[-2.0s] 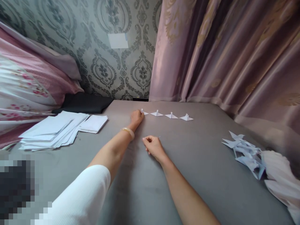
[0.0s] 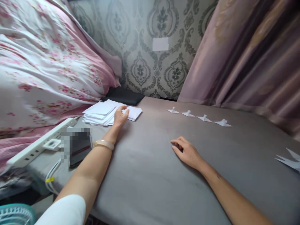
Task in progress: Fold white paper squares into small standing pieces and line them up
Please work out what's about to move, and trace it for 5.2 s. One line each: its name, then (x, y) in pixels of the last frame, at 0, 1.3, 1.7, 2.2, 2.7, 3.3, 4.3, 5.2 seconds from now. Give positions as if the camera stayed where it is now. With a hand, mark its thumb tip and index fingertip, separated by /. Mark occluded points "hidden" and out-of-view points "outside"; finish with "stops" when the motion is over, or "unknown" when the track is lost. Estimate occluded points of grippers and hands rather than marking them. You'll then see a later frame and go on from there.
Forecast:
white paper square: (133, 112) (135, 112) (140, 103) (173, 136) (168, 141) (178, 140) (175, 137) (175, 138)
left hand: (128, 110)/(127, 107) (132, 109)/(131, 108) (135, 101)/(134, 99) (171, 129)/(170, 128) (167, 129)/(165, 129) (170, 144)/(172, 143) (169, 138)/(165, 140) (173, 132)/(166, 137)
right hand: (174, 147)/(170, 143) (175, 146)/(170, 144) (175, 144)/(170, 144) (184, 136)/(182, 135) (179, 145)/(175, 144) (184, 143)/(183, 147) (183, 141)/(186, 145) (184, 144)/(180, 144)

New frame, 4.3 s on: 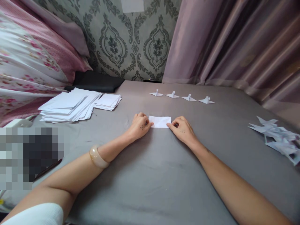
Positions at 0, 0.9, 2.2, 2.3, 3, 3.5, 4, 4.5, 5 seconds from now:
white paper square: (160, 122) (159, 123) (159, 121) (160, 120) (165, 113) (159, 123) (161, 125) (160, 126) (158, 125)
left hand: (153, 123)/(149, 127) (155, 116)/(149, 124) (104, 102)/(99, 99) (105, 100)/(97, 93) (122, 101)/(118, 93) (154, 129)/(155, 127) (154, 125)/(147, 128) (153, 126)/(148, 129) (149, 128)/(156, 125)
right hand: (168, 124)/(172, 128) (168, 127)/(165, 128) (165, 125)/(166, 126) (165, 125)/(165, 124) (173, 119)/(172, 118) (166, 130)/(164, 129) (169, 127)/(173, 134) (169, 128)/(173, 132) (170, 130)/(158, 127)

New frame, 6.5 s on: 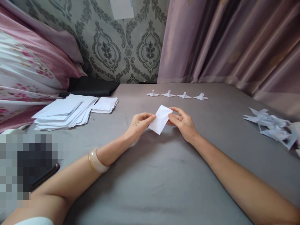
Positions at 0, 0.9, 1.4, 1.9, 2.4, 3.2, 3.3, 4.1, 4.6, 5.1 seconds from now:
left hand: (157, 117)/(156, 120) (152, 129)/(157, 126) (155, 122)/(154, 127) (154, 120)/(152, 127) (154, 121)/(152, 126) (154, 121)/(153, 122) (155, 121)/(155, 124) (154, 132)/(152, 135) (152, 131)/(150, 134) (157, 132)/(154, 134)
right hand: (168, 115)/(168, 109) (164, 127)/(162, 128) (162, 122)/(165, 128) (161, 122)/(165, 128) (161, 122)/(165, 127) (162, 123)/(159, 121) stops

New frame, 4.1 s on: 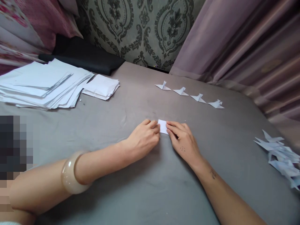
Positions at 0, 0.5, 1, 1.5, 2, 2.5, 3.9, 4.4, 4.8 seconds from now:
left hand: (157, 139)/(154, 140) (157, 138)/(152, 140) (161, 140)/(156, 139) (165, 141)/(157, 138) (162, 134)/(159, 131) (158, 135)/(155, 133) (160, 128)/(155, 130) stops
right hand: (169, 131)/(164, 126) (169, 130)/(164, 126) (170, 130)/(164, 127) (170, 130)/(165, 127) (176, 131)/(169, 121) (171, 136)/(165, 132) (169, 131)/(169, 136) stops

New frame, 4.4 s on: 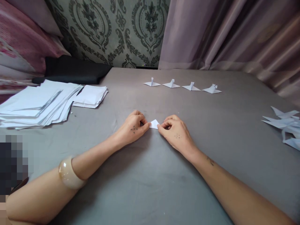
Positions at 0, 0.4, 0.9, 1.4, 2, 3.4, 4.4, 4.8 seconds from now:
left hand: (150, 124)/(146, 128) (150, 124)/(145, 128) (150, 124)/(145, 128) (150, 124)/(145, 127) (145, 125)/(143, 129) (143, 131)/(149, 132) (142, 132)/(142, 135) (150, 131)/(149, 124)
right hand: (160, 126)/(161, 131) (160, 126)/(162, 131) (160, 126)/(163, 132) (162, 127)/(162, 126) (162, 135)/(152, 132) (159, 135)/(153, 132) (163, 134)/(159, 134) (168, 128)/(162, 122)

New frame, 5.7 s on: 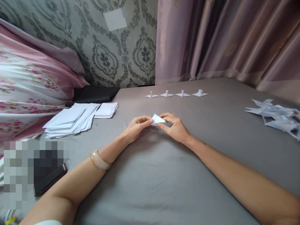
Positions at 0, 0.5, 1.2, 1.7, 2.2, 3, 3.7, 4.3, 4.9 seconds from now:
white paper square: (157, 119) (155, 121) (154, 122) (156, 123) (155, 119) (155, 123) (154, 121) (156, 124) (154, 125)
left hand: (153, 121)/(155, 122) (154, 121)/(155, 119) (154, 121)/(156, 120) (160, 127)/(154, 115) (152, 118)/(154, 118) (150, 115)/(150, 116) (158, 121)/(155, 118) (152, 119)/(151, 119) (147, 121)/(145, 115)
right hand: (158, 124)/(157, 122) (157, 124)/(156, 120) (160, 120)/(156, 120) (158, 122)/(159, 124) (163, 118)/(163, 121) (157, 123)/(159, 128) (154, 125)/(161, 131) (162, 116)/(162, 117) (164, 123)/(160, 118)

